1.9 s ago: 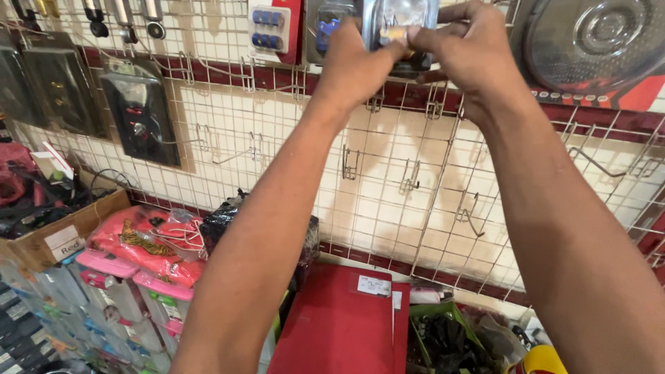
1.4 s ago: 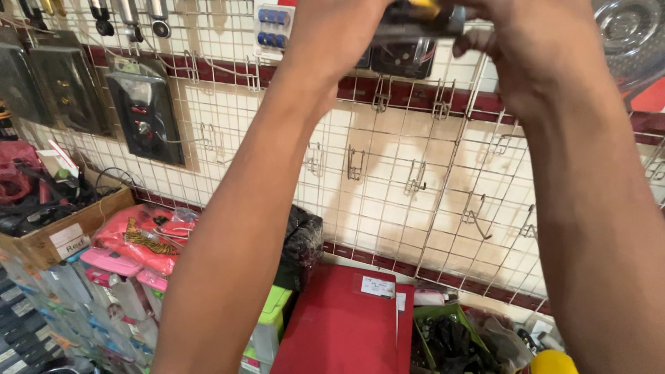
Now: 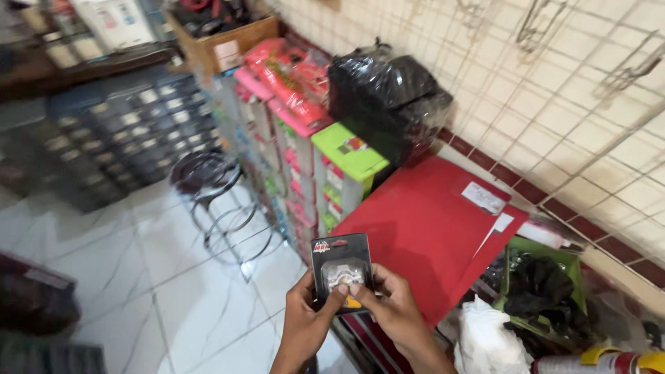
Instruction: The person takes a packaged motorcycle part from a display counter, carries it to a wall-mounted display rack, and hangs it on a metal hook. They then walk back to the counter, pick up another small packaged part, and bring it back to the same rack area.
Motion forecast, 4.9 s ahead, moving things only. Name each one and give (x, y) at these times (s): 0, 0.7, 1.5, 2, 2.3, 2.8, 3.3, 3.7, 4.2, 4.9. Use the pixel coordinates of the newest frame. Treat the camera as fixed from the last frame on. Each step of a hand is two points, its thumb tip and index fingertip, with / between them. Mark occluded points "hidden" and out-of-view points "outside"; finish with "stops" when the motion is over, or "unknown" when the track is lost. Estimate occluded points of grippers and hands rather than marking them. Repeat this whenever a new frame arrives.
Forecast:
dark blister pack with yellow part: (343, 272) outside hidden hidden hidden hidden hidden hidden hidden hidden
left hand: (344, 287)/(342, 273) outside unknown
right hand: (353, 285)/(349, 278) outside unknown

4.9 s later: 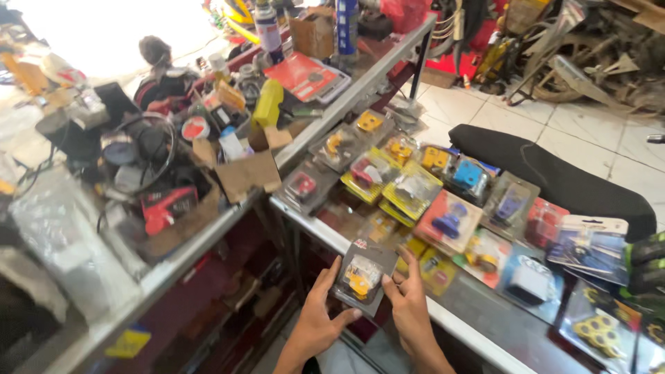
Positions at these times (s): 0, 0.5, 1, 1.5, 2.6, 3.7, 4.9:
dark blister pack with yellow part: (363, 276) (329, 231) (330, 216) (334, 208) (346, 214) hidden hidden
left hand: (363, 316)/(341, 258) (327, 264)/(313, 226) (325, 248)/(308, 217) (327, 239)/(311, 214) (387, 299)/(380, 279) outside unknown
right hand: (384, 276)/(396, 246) (347, 249)/(370, 222) (330, 250)/(353, 229) (334, 243)/(352, 229) (397, 316)/(414, 295) outside unknown

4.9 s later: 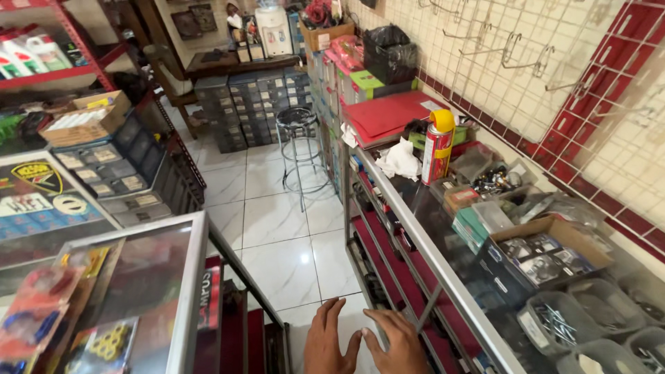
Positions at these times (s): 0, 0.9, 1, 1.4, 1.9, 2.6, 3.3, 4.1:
left hand: (357, 335)/(341, 301) (325, 176)/(317, 151) (325, 167)/(318, 144) (336, 132)/(334, 111) (370, 52)/(372, 29) outside outside outside
right hand: (368, 332)/(367, 313) (331, 175)/(335, 163) (330, 166)/(333, 154) (342, 134)/(344, 125) (375, 49)/(379, 38) outside outside outside

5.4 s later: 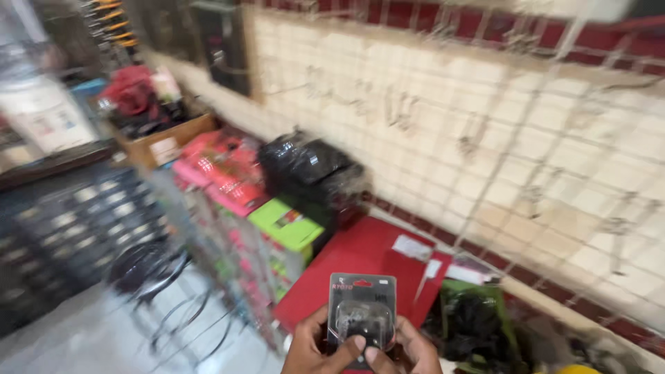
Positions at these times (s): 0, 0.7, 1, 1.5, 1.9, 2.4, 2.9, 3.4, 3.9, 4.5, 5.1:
grey blister pack with black part: (362, 318) outside outside hidden hidden hidden hidden hidden hidden hidden hidden
left hand: (361, 336)/(361, 307) outside outside unknown
right hand: (370, 345)/(372, 316) outside outside unknown

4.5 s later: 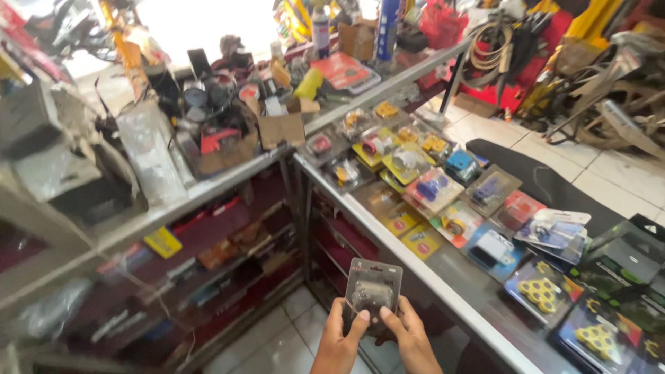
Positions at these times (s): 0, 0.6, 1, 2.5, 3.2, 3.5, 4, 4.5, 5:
grey blister pack with black part: (372, 295) (353, 229) (365, 203) (343, 162) (345, 163) (345, 163) hidden hidden hidden
left hand: (365, 312)/(364, 306) (345, 257)/(331, 207) (354, 229)/(349, 181) (324, 177)/(329, 152) (324, 183)/(327, 157) (356, 228)/(369, 210) outside outside outside
right hand: (386, 308)/(378, 297) (372, 243)/(366, 236) (373, 220)/(399, 202) (330, 183)/(367, 172) (337, 198)/(374, 189) (366, 229)/(393, 219) outside outside outside

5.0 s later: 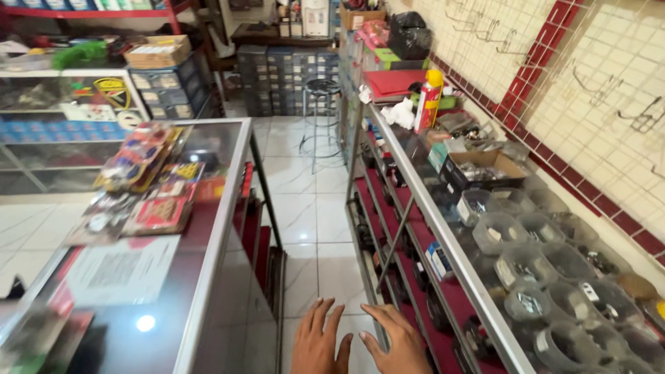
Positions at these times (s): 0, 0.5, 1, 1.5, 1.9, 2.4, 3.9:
left hand: (347, 336)/(340, 307) (352, 255)/(349, 237) (358, 166)/(357, 147) (365, 136)/(365, 121) (366, 90)/(368, 73) (377, 52)/(383, 34) outside
right hand: (365, 336)/(362, 305) (367, 246)/(370, 230) (369, 152)/(373, 139) (377, 123)/(381, 113) (378, 75)/(384, 64) (385, 33)/(392, 24) outside

